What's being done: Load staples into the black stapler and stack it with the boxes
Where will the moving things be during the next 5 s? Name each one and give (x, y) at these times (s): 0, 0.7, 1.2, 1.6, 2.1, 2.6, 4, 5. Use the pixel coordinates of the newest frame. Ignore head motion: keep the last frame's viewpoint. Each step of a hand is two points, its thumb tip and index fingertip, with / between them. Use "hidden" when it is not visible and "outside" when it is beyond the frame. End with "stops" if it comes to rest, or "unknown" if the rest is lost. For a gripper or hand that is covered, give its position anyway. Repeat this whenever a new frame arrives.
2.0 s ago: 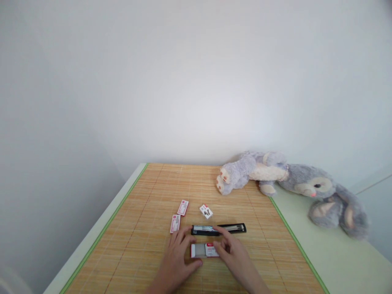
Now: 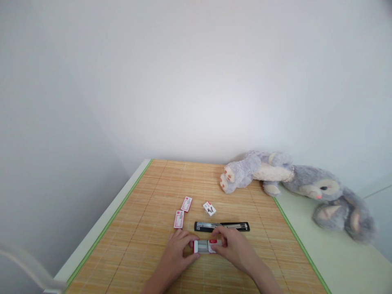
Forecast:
black stapler: (222, 226) (222, 226) (209, 223) (205, 226) (225, 228) (227, 219) hidden (169, 209)
red and white staple box with grey picture: (209, 247) (208, 248) (208, 246) (208, 246) (190, 224) (189, 222) (176, 231) (161, 215)
white staple box with red border: (179, 219) (179, 219) (179, 219) (179, 219) (179, 219) hidden (168, 224) hidden
white staple box with red border: (187, 204) (187, 204) (187, 204) (187, 204) (187, 204) (190, 204) (172, 210) (160, 196)
small white box with black marking: (209, 208) (209, 208) (209, 208) (209, 208) (209, 208) (209, 208) (179, 214) (165, 199)
left hand: (198, 256)/(200, 243) (211, 258)/(208, 231) (213, 255)/(209, 232) (212, 255)/(210, 240) (190, 224)/(187, 222) (190, 223)/(192, 204) (177, 230)/(179, 212) (162, 208)/(165, 196)
right hand: (218, 249)/(215, 241) (224, 252)/(226, 251) (214, 227)/(215, 221) (209, 231)/(210, 226) (229, 232)/(229, 228) (224, 219)/(221, 202) unknown

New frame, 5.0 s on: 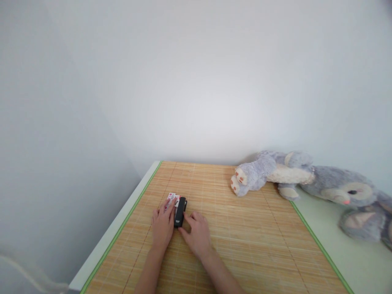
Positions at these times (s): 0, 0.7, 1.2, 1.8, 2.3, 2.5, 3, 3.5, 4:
left hand: (173, 210)/(175, 198) (170, 209)/(170, 198) (216, 236)/(218, 218) (224, 238)/(220, 217) (222, 237)/(220, 217) (222, 237)/(220, 217) unknown
right hand: (182, 229)/(183, 213) (184, 229)/(185, 212) (232, 239)/(239, 220) unknown

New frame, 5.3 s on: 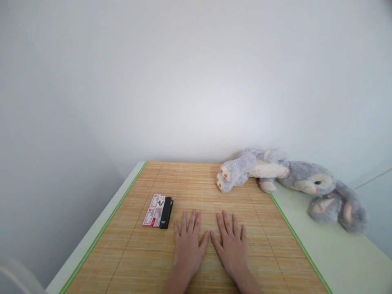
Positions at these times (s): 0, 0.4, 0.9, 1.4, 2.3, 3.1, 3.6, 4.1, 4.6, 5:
black stapler: (166, 212) (166, 212) (166, 212) (166, 212) (166, 212) (166, 212) (166, 212) (166, 209) (202, 211) (204, 211)

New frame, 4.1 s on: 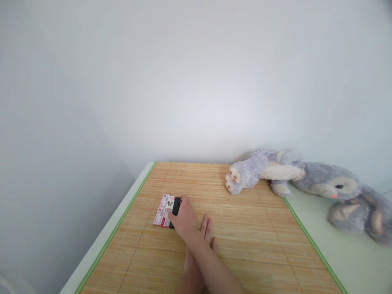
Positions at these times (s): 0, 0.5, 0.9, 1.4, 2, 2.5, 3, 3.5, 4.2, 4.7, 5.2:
black stapler: (176, 210) (211, 213) (214, 214) (225, 215) stops
red and white staple box with grey picture: (166, 218) (166, 218) (166, 218) (166, 218) (207, 241) (223, 245) (227, 245) (214, 244) (229, 246) (225, 249) (224, 250)
left hand: (212, 244)/(212, 223) (214, 243)/(210, 222) (213, 239)/(210, 218) (201, 235)/(203, 223) (201, 251)/(204, 229) (219, 257)/(218, 234) (211, 253)/(211, 240) (211, 255)/(211, 241) (213, 255)/(212, 241) (220, 260)/(219, 240) (207, 222)/(206, 212)
right hand: (173, 211)/(181, 196) (217, 218)/(206, 210) (220, 213)/(215, 204) (249, 222)/(247, 209) (234, 246)/(229, 245) (233, 247)/(233, 241) (234, 250)/(228, 236) (220, 242)/(218, 245) (236, 250)/(233, 239) (226, 254)/(223, 240) (222, 241)/(220, 239)

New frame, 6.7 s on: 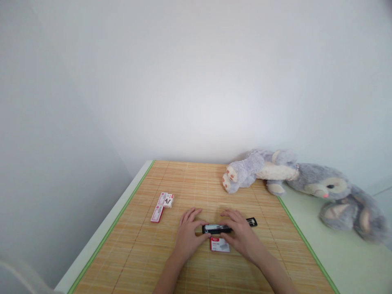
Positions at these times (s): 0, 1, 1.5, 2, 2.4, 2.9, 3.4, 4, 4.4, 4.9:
black stapler: (225, 227) (213, 225) (219, 223) (231, 221) (224, 230) stops
red and white staple box with grey picture: (220, 245) (220, 245) (220, 245) (209, 241) (214, 237) (215, 237) (215, 237) hidden hidden hidden
white staple box with red border: (157, 213) (157, 213) (157, 213) (157, 213) (157, 213) (159, 211) (193, 226) (216, 236) stops
white staple box with red border: (162, 198) (162, 198) (162, 198) (162, 198) (162, 198) (162, 198) (162, 198) (162, 198) (163, 197) (159, 207)
left hand: (210, 235)/(209, 225) (210, 235)/(209, 225) (197, 238)/(205, 224) (203, 252)/(218, 232) (213, 251)/(217, 227) (173, 218)/(168, 206) (195, 233)/(194, 216) (219, 253)/(220, 228) (179, 209)/(181, 197) (167, 215)/(164, 200)
right hand: (226, 233)/(220, 225) (217, 231)/(219, 226) (224, 229)/(221, 224) (232, 225)/(231, 219) (226, 234)/(223, 228) (230, 234)/(226, 226) stops

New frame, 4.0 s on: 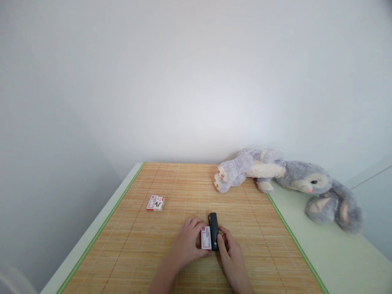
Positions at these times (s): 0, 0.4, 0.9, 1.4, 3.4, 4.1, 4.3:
black stapler: (214, 231) (214, 231) (213, 230) (215, 229) (232, 228) (246, 226) (245, 225)
white staple box with red border: (206, 238) (206, 237) (206, 237) hidden hidden (238, 235) (237, 234)
white staple box with red border: (152, 203) (152, 201) (148, 211) (207, 236) (226, 233) (239, 232) (238, 231)
small white box with black marking: (159, 203) (159, 203) (159, 203) (159, 203) (222, 216) (234, 215) (233, 214)
left hand: (209, 255)/(211, 229) (169, 212)/(171, 200) (157, 219)/(153, 204) (204, 250)/(212, 227) (224, 225)/(216, 210) (228, 233)/(228, 211) (227, 235)/(230, 211)
right hand: (220, 235)/(217, 227) (221, 236)/(218, 227) (220, 235)/(217, 227) (218, 236)/(216, 227) (230, 242)/(225, 218) (244, 246)/(237, 224) (243, 245)/(237, 222)

